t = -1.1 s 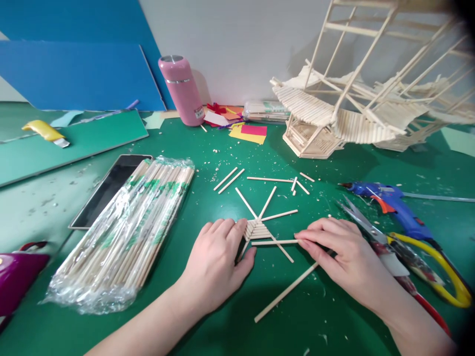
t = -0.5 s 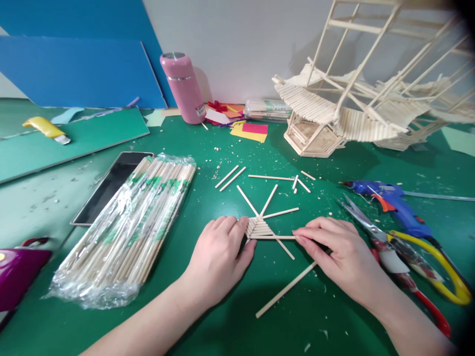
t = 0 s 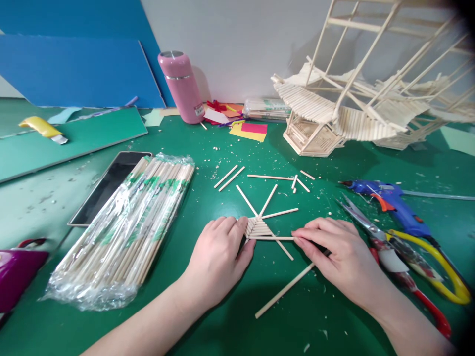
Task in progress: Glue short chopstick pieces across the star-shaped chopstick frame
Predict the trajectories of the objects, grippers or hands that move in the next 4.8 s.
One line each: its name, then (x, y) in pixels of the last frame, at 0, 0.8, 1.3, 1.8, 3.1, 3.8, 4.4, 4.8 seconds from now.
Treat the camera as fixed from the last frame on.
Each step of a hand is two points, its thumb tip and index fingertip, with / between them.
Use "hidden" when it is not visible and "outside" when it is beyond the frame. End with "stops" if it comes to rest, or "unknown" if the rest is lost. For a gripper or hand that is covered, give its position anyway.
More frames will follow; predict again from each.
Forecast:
short chopstick piece: (281, 238) (279, 239) (276, 238) (270, 235) (270, 235) (270, 235) (271, 235) (277, 242)
left hand: (253, 239)/(250, 224) (253, 239)/(253, 223) (255, 241)/(256, 226) (253, 238)/(256, 227) (253, 237)/(256, 226) (254, 238)/(257, 226) (255, 239)/(256, 226) (266, 247)/(269, 230)
right hand: (301, 241)/(293, 240) (295, 241)/(286, 237) (290, 239)/(282, 237) (281, 236)/(275, 235) (279, 234)/(272, 235) (279, 234)/(272, 235) (278, 233)/(273, 238) (288, 240)/(281, 242)

